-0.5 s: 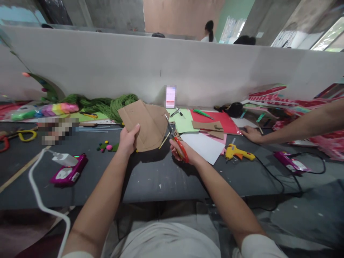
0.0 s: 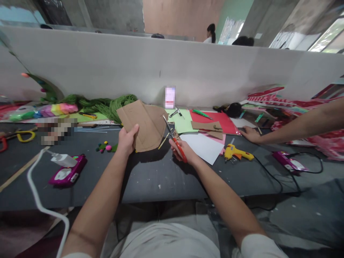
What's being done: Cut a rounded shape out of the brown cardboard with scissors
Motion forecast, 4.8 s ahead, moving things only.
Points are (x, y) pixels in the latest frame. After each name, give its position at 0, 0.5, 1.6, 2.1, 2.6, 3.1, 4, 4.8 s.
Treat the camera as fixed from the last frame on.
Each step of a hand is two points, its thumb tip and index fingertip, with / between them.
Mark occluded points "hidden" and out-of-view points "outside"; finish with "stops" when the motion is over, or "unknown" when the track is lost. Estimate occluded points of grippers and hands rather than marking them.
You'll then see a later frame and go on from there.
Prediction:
right hand: (167, 141)/(175, 150) (168, 140)/(172, 149) (169, 138)/(174, 150) (169, 137)/(172, 149) (170, 137)/(173, 149) (168, 138)/(173, 150) (170, 135)/(172, 149) (171, 135)/(172, 149)

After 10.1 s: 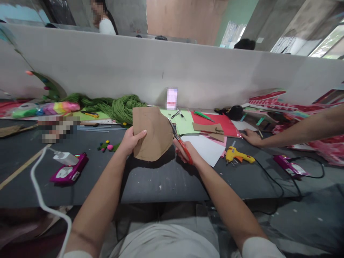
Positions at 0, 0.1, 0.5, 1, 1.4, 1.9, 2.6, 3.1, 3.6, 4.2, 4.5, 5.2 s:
brown cardboard piece: (152, 133) (152, 133) (153, 134) (153, 134) (154, 135) (155, 137) (160, 151) (168, 141) (152, 120) (149, 119) (152, 122) (157, 124)
red-handled scissors: (179, 141) (179, 141) (180, 140) (179, 140) (180, 140) (180, 139) (190, 134) (204, 133) (186, 137) (181, 138) stops
left hand: (148, 132)/(145, 128) (148, 132)/(145, 128) (149, 133)/(147, 128) (149, 133)/(147, 129) (150, 133)/(148, 130) (152, 136)/(150, 131) (158, 148)/(159, 143) (153, 140)/(155, 134) (138, 127)/(136, 124) (136, 127)/(133, 123) (140, 128)/(138, 124) (145, 130)/(143, 126)
right hand: (173, 139)/(177, 153) (172, 140)/(178, 153) (173, 139)/(177, 151) (173, 139)/(177, 152) (172, 141)/(180, 153) (173, 139)/(180, 151) (182, 132)/(183, 141) (191, 130)/(193, 133) (178, 144)/(178, 140) (176, 143)/(180, 145) (176, 139)/(182, 146) (178, 136)/(180, 145)

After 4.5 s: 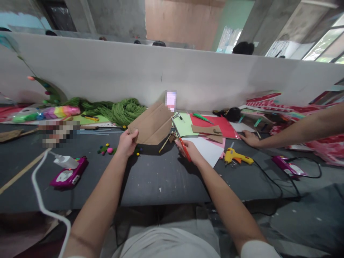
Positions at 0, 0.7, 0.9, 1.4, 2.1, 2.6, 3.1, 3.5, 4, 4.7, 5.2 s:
brown cardboard piece: (152, 125) (157, 127) (159, 127) (159, 127) (159, 127) (161, 129) (162, 129) (162, 130) (162, 130) (162, 132) (161, 132)
left hand: (140, 131)/(138, 127) (145, 133)/(143, 129) (147, 133)/(144, 129) (149, 134)/(146, 129) (148, 134)/(145, 129) (150, 135)/(147, 130) (150, 136)/(148, 130) stops
right hand: (175, 141)/(181, 148) (177, 138)/(179, 147) (177, 138)/(180, 146) (176, 139)/(179, 148) (177, 138)/(181, 148) (179, 137)/(181, 150) (180, 136)/(181, 148) stops

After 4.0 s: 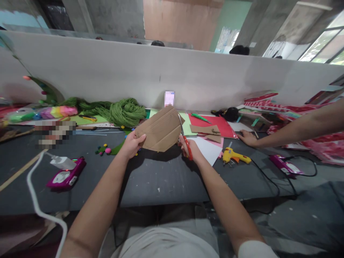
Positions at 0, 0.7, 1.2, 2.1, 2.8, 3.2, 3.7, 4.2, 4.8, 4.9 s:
brown cardboard piece: (160, 130) (160, 132) (159, 132) (159, 133) (160, 135) (160, 135) (161, 141) (153, 124) stops
left hand: (148, 136)/(146, 130) (148, 136)/(145, 131) (147, 138)/(144, 132) (147, 138)/(145, 132) (148, 138)/(147, 132) (147, 138)/(146, 132) (145, 131)/(145, 131) (144, 132)/(141, 129) (142, 131)/(138, 128) (143, 132)/(138, 128)
right hand: (178, 135)/(179, 147) (179, 136)/(182, 149) (179, 135)/(179, 148) (179, 136)/(180, 148) (180, 136)/(182, 148) (180, 135)/(183, 147) (181, 135)/(188, 144) (182, 133)/(182, 140) (174, 138)/(176, 147) (174, 139)/(177, 148)

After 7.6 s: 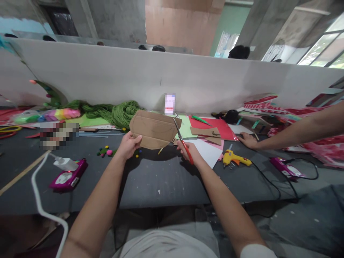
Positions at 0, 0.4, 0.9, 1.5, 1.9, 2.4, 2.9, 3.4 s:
brown cardboard piece: (154, 130) (156, 130) (156, 131) (157, 133) (151, 130) (160, 140) (146, 127) (143, 124)
red-handled scissors: (182, 141) (183, 140) (183, 141) (184, 142) (182, 141) (183, 139) (180, 143) (174, 147)
left hand: (144, 137)/(140, 133) (147, 138)/(142, 134) (146, 138)/(142, 134) (147, 139)/(144, 135) (139, 130)/(136, 129) (148, 132)/(148, 132) (141, 131)/(137, 127) (136, 130)/(132, 125)
right hand: (177, 141)/(178, 151) (178, 138)/(178, 150) (176, 140)/(180, 152) (177, 140)/(181, 152) (176, 141)/(180, 153) (173, 144)/(181, 149) (172, 144)/(177, 152) (168, 153)/(177, 158)

